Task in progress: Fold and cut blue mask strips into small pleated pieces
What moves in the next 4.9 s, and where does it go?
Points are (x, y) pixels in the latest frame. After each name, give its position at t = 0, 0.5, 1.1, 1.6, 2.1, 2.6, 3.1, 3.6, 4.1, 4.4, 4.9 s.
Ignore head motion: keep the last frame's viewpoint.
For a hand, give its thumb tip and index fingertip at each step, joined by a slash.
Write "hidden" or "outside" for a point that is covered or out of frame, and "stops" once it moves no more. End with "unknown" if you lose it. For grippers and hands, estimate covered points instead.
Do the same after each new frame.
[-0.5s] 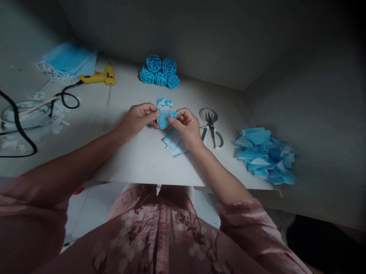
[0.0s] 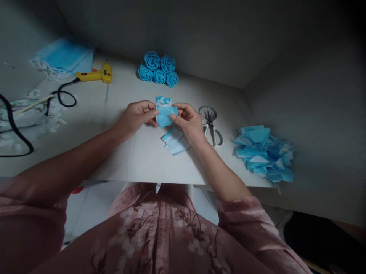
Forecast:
blue mask piece: (166, 116) (162, 111) (163, 107) (157, 108) (160, 114) (159, 116) (160, 116) (160, 114) (161, 117) (162, 118) (162, 114)
left hand: (163, 112)/(155, 113) (161, 104)/(152, 110) (155, 96)/(152, 106) (161, 112)/(158, 112) (165, 116)/(162, 117) (166, 117)/(160, 120) (165, 115)/(160, 119) (165, 113)/(160, 116) (166, 115)/(163, 119) (166, 115)/(162, 119) (164, 110)/(161, 117)
right hand: (168, 114)/(171, 107) (169, 116)/(168, 98) (169, 114)/(171, 101) (169, 113)/(173, 100) (166, 118)/(168, 121) (164, 120)/(168, 122) (164, 118)/(167, 110) (166, 116)/(170, 119) (162, 121)/(163, 103) (164, 119)/(164, 115) (175, 108)/(173, 107)

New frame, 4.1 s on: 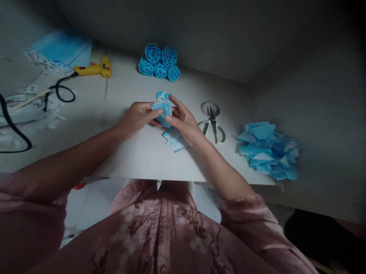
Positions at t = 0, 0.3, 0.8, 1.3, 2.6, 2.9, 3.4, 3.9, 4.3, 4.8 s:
left hand: (168, 111)/(165, 115) (167, 111)/(164, 115) (165, 105)/(162, 112) (168, 111)/(164, 115) (168, 109)/(165, 114) (169, 118)/(166, 114) (164, 109)/(161, 108) (168, 114)/(163, 114) stops
right hand: (163, 116)/(164, 99) (166, 114)/(166, 110) (176, 103)/(175, 102) (165, 114)/(170, 116) (168, 111)/(168, 104) (167, 111)/(165, 106) (164, 116)/(163, 103) (165, 115)/(160, 111) (168, 113)/(173, 117) (171, 105)/(166, 107)

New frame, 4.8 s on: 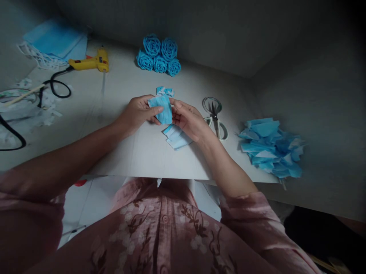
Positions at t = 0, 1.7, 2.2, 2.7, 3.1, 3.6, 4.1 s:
white-handled scissors: (215, 120) (215, 120) (215, 120) (215, 120) (215, 121) (268, 109) (199, 98)
white tape roll: (212, 105) (212, 105) (212, 105) (212, 105) (214, 105) (208, 77) (157, 82)
left hand: (167, 109)/(162, 108) (150, 99)/(153, 91) (151, 102)/(157, 98) (162, 105)/(170, 107) (202, 109)/(208, 111) (197, 88)/(198, 88) (151, 84)/(149, 87)

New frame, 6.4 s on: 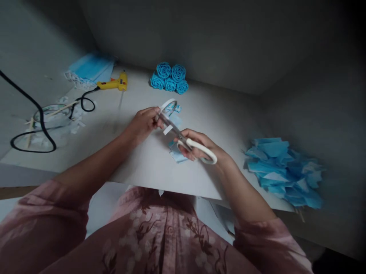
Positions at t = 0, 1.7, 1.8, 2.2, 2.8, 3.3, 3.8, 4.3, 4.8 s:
white-handled scissors: (183, 139) (186, 135) (186, 134) (185, 135) (178, 144) (183, 137) (182, 136) (190, 135) (185, 137)
white tape roll: (168, 109) (178, 114) (178, 113) (178, 113) (172, 113) (166, 111) stops
left hand: (162, 107)/(162, 118) (172, 123)/(177, 124) (170, 122)/(177, 122) (172, 126)/(179, 124) (169, 115)/(171, 119) (157, 95)/(165, 117) (160, 102)/(171, 113) (164, 110)/(165, 115) (163, 101)/(168, 117)
right hand: (189, 155)/(173, 142) (197, 129)/(175, 142) (195, 128)/(174, 142) (196, 129)/(170, 142) (177, 163)/(164, 147) (196, 135)/(170, 144) (195, 135)/(172, 145) (208, 132)/(179, 145) (199, 135)/(174, 148)

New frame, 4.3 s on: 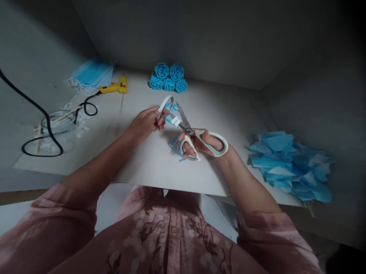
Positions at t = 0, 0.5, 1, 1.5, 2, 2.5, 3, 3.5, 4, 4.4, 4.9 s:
white-handled scissors: (190, 133) (186, 136) (185, 137) (184, 138) (183, 138) (188, 134) (188, 134) (185, 136) stops
white tape roll: (165, 109) (166, 111) (175, 114) (174, 115) (175, 117) (175, 117) (179, 117) (169, 113) (163, 112) (165, 113) (167, 117)
left hand: (164, 110)/(165, 115) (163, 102)/(168, 117) (172, 121)/(178, 122) (174, 124)/(184, 123) (173, 129)/(184, 128) (173, 130)/(183, 123) (172, 127)/(167, 134) (164, 108)/(160, 119) (154, 97)/(158, 116) (161, 97)/(162, 119) (166, 103)/(164, 124)
right hand: (208, 129)/(180, 144) (199, 133)/(175, 147) (198, 135)/(174, 149) (195, 137)/(171, 148) (195, 136)/(171, 146) (200, 128)/(176, 143) (200, 129)/(180, 142) (193, 145)/(172, 142) (192, 136)/(173, 144) (191, 135)/(173, 143) (194, 132)/(173, 142)

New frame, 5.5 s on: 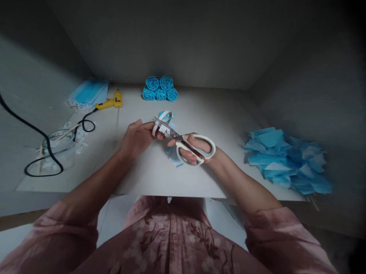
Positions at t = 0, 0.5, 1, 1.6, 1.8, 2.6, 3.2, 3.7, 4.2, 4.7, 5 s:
blue mask piece: hidden hidden (177, 152) (177, 152) (177, 152) (177, 152) (177, 152) (177, 152) (171, 147) (166, 133) (169, 135)
white-handled scissors: (180, 139) (171, 150) (185, 169) (249, 149) (228, 142) (208, 136) (204, 133) stops
white tape roll: (162, 124) (160, 129) (155, 118) (204, 119) (200, 120) stops
left hand: (144, 111)/(160, 133) (154, 122)/(152, 135) (150, 113)/(153, 123) (213, 129)/(216, 130) (215, 152)/(216, 147) (194, 147)/(198, 140) (176, 138)/(179, 138) (176, 149)/(178, 151) (171, 134)/(174, 131) (172, 132)/(169, 136) (175, 134)/(168, 141)
right hand: (189, 133)/(168, 149) (178, 153)/(167, 161) (183, 192)/(173, 161) (250, 147)/(238, 142) (228, 135)/(219, 137) (216, 135)/(214, 139) (213, 134)/(209, 132) (203, 144)/(201, 145) (175, 138)/(175, 139) (184, 118)/(180, 118) (172, 130)/(178, 131)

